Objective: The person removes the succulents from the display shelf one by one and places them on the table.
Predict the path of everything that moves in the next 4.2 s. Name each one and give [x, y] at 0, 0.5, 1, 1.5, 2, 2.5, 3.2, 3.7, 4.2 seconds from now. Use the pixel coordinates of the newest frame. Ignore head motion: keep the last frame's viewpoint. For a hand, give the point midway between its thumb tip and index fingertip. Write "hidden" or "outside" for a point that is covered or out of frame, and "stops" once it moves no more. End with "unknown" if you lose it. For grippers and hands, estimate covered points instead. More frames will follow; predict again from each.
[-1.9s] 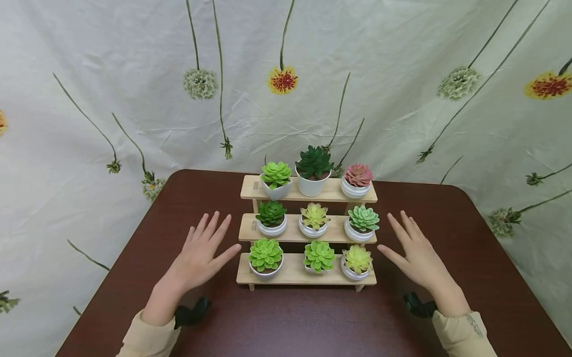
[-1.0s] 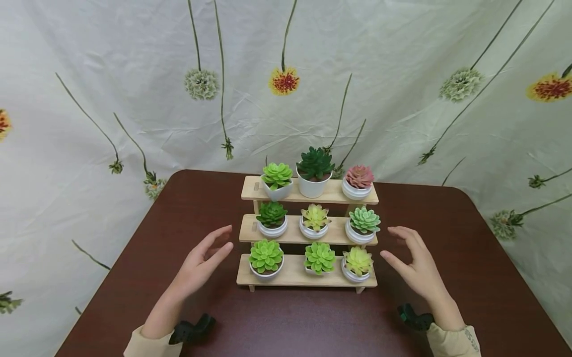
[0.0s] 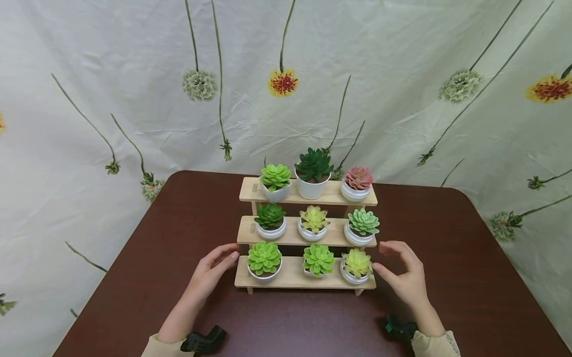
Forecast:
yellow-green succulent in ribbed white pot: [357, 266] [357, 266] [357, 266] [357, 266] [358, 267] [364, 265] [391, 252] [400, 237] [397, 230]
right hand: [365, 255] [358, 260] [353, 264] [346, 267] [345, 266] [352, 265] [379, 247] [390, 236] [386, 229]

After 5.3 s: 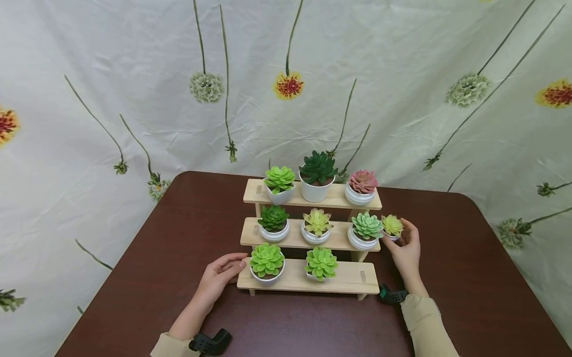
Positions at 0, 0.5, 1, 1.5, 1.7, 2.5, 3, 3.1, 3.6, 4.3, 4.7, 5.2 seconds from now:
right hand: [380, 226] [378, 225] [377, 223] [383, 222] [389, 215] [394, 208] [380, 214] [376, 216] [364, 229] [336, 253] [323, 260] [311, 266]

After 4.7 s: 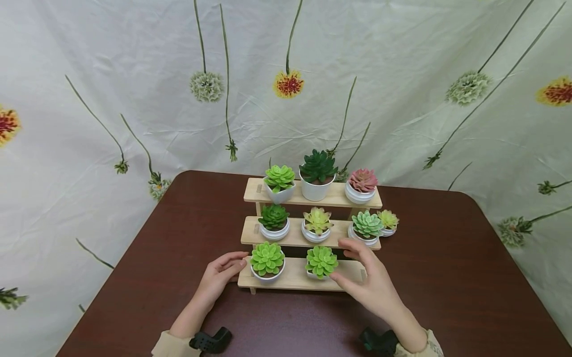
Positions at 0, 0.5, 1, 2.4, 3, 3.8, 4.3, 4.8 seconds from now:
green succulent in square white pot: [322, 263] [322, 263] [320, 264] [334, 262] [364, 256] [393, 250] [404, 246] [402, 245]
right hand: [324, 259] [311, 264] [310, 265] [328, 258] [360, 254] [391, 249] [401, 245] [399, 244]

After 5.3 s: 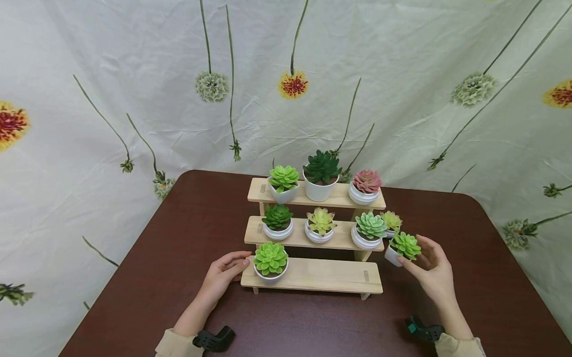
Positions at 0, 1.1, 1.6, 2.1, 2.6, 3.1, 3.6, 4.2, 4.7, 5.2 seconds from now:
right hand: [395, 245] [389, 250] [389, 250] [389, 251] [389, 250] [396, 244] [397, 243] [385, 246] [364, 251] [348, 256]

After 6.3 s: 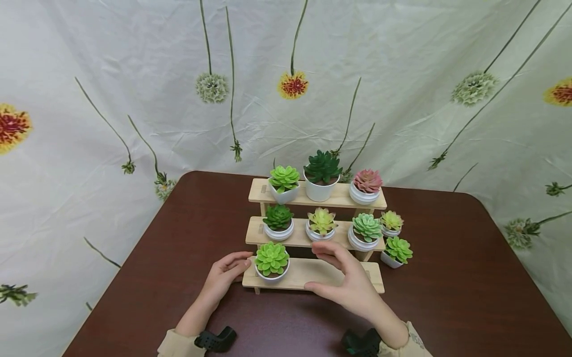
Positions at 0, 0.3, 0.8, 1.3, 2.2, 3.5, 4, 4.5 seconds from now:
green succulent in round white pot: [272, 262] [272, 262] [272, 262] [272, 262] [273, 264] [311, 270] [330, 274] [352, 276]
right hand: [298, 263] [288, 267] [273, 264] [266, 262] [267, 263] [305, 271] [325, 275] [346, 278]

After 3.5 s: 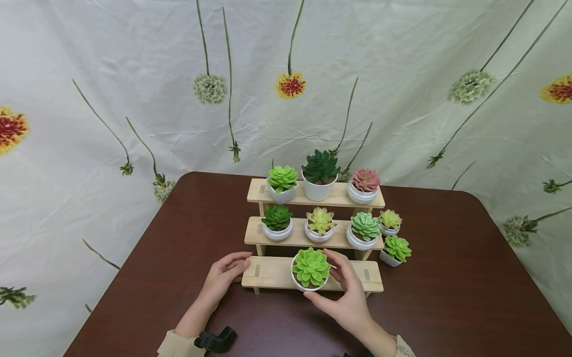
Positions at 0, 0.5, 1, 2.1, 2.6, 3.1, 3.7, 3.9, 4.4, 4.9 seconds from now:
green succulent in round white pot: [310, 270] [329, 273] [351, 275] [398, 273] [408, 275] [409, 279] [406, 280] stops
right hand: [304, 271] [324, 274] [345, 277] [391, 276] [401, 279] [400, 282] [398, 283] [397, 282] [396, 280] [401, 272]

